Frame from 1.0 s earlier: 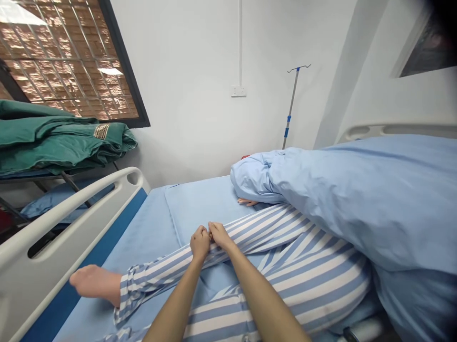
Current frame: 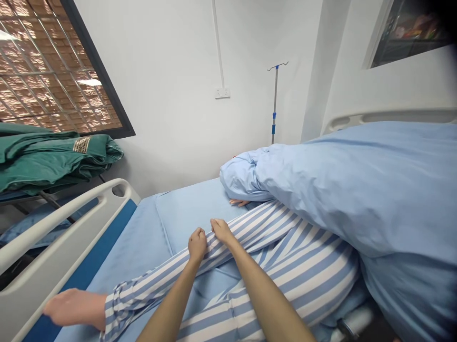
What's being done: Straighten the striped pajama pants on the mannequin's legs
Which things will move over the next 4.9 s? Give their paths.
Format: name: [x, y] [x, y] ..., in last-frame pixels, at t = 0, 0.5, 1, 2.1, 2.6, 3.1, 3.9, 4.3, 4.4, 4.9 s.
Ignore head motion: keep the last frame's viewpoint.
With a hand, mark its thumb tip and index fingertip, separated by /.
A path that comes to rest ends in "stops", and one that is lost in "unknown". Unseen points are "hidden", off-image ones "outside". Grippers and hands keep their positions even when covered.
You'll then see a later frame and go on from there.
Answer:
blue and white striped pajama pants: [253, 261] [254, 264] [255, 264] [260, 259] [256, 259] [263, 260] [261, 257] [263, 259] [264, 258] [268, 252]
left hand: [201, 233]/[204, 237] [213, 227]/[217, 230] [216, 221]/[219, 225] [238, 206]/[239, 209] [243, 210]/[246, 214] [249, 198]/[252, 200] [250, 201]/[252, 202] [256, 201]/[257, 205] stops
right hand: [212, 218]/[212, 229] [216, 215]/[216, 224] [224, 215]/[223, 223] [243, 203]/[242, 212] [251, 198]/[248, 204] [259, 199]/[258, 205] [260, 196]/[257, 204] [263, 196]/[258, 202] [259, 193]/[256, 200] [259, 195]/[257, 202]

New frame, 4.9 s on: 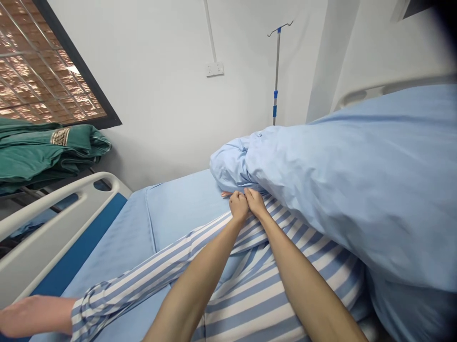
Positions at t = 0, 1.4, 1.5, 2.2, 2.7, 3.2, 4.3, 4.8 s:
blue and white striped pajama pants: [253, 256] [218, 271] [214, 278] [186, 290] [194, 285] [201, 282] [211, 275] [219, 272]
left hand: [241, 194]/[244, 198] [109, 271]/[114, 275] [107, 272]/[113, 275] [109, 270]/[116, 272] [108, 266]/[115, 270] [123, 265]/[129, 264] [139, 251]/[141, 258] [147, 242]/[151, 248]
right hand: [247, 189]/[245, 197] [191, 213]/[196, 221] [152, 229]/[158, 239] [106, 263]/[112, 275] [119, 254]/[123, 266] [118, 256]/[129, 261] [136, 239]/[142, 249] [154, 234]/[156, 247]

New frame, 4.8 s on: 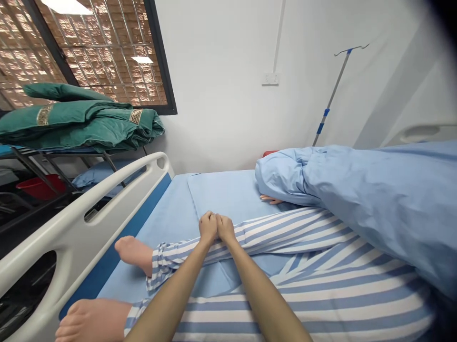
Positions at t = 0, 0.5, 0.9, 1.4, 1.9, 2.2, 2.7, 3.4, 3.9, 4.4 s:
blue and white striped pajama pants: [278, 261] [283, 263] [283, 262] [282, 266] [292, 262] [297, 264] [300, 263] [295, 263] [298, 260] [299, 259]
left hand: [212, 218]/[215, 223] [216, 224]/[219, 228] [222, 219]/[225, 224] [231, 219]/[234, 223] [246, 208]/[249, 213] [254, 214]/[256, 217] [258, 210]/[260, 215] [269, 209]/[273, 213] [280, 202]/[284, 208] [281, 207]/[285, 211]
right hand: [219, 213]/[215, 224] [231, 206]/[228, 218] [233, 215]/[230, 224] [243, 206]/[240, 216] [258, 205]/[253, 213] [260, 202]/[256, 211] [270, 204]/[269, 214] [277, 200]/[277, 209] [288, 198]/[281, 205] unknown

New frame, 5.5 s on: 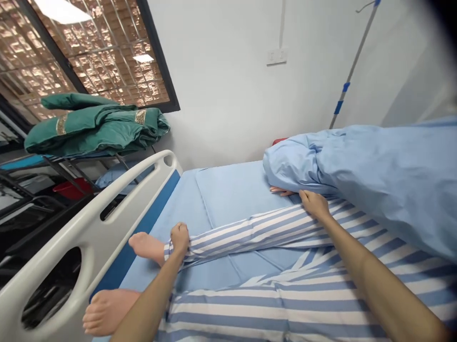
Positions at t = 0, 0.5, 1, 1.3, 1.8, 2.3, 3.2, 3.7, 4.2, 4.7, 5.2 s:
blue and white striped pajama pants: [286, 261] [278, 262] [251, 264] [260, 258] [260, 262] [260, 261] [279, 264] [271, 260] [275, 262] [279, 263] [281, 259]
right hand: [300, 192]/[300, 197] [264, 203]/[267, 211] [170, 215]/[172, 226] [187, 224]/[188, 233] [189, 221]/[188, 229] [195, 216]/[192, 226] [199, 215]/[201, 227] [207, 216]/[208, 228] [210, 213]/[211, 225] stops

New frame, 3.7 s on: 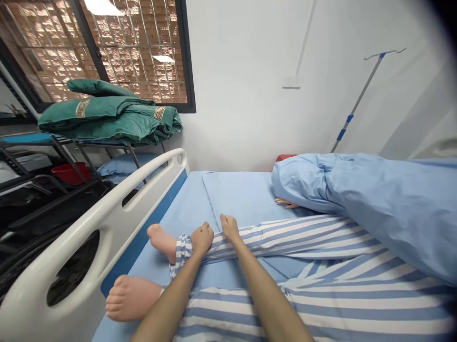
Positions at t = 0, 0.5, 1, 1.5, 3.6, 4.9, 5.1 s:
blue and white striped pajama pants: [282, 268] [286, 270] [290, 271] [292, 268] [282, 272] [285, 270] [288, 273]
left hand: [206, 230]/[208, 232] [208, 217]/[211, 221] [221, 221]/[224, 225] [220, 222]/[223, 226] [239, 218]/[239, 225] [241, 221]/[242, 225] [242, 222]/[243, 225]
right hand: [221, 218]/[221, 230] [225, 215]/[224, 227] [228, 216]/[225, 226] [226, 217]/[223, 227] [242, 213]/[237, 218] [269, 211]/[264, 216] [270, 211]/[265, 216]

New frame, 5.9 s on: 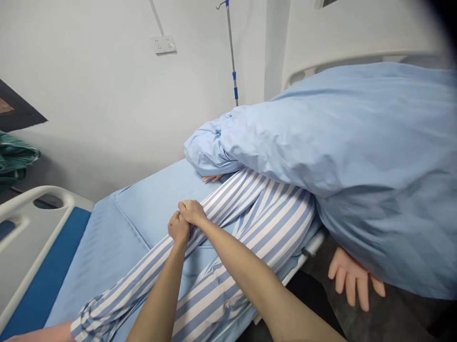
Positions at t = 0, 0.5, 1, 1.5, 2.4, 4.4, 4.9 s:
blue and white striped pajama pants: [218, 242] [217, 243] [215, 241] [220, 240] [219, 237] [230, 232] [230, 229]
right hand: [180, 203]/[181, 210] [178, 198]/[179, 207] [197, 186]/[199, 197] [196, 186]/[199, 197] [195, 187]/[197, 198] [210, 173]/[208, 180] [210, 170]/[206, 178]

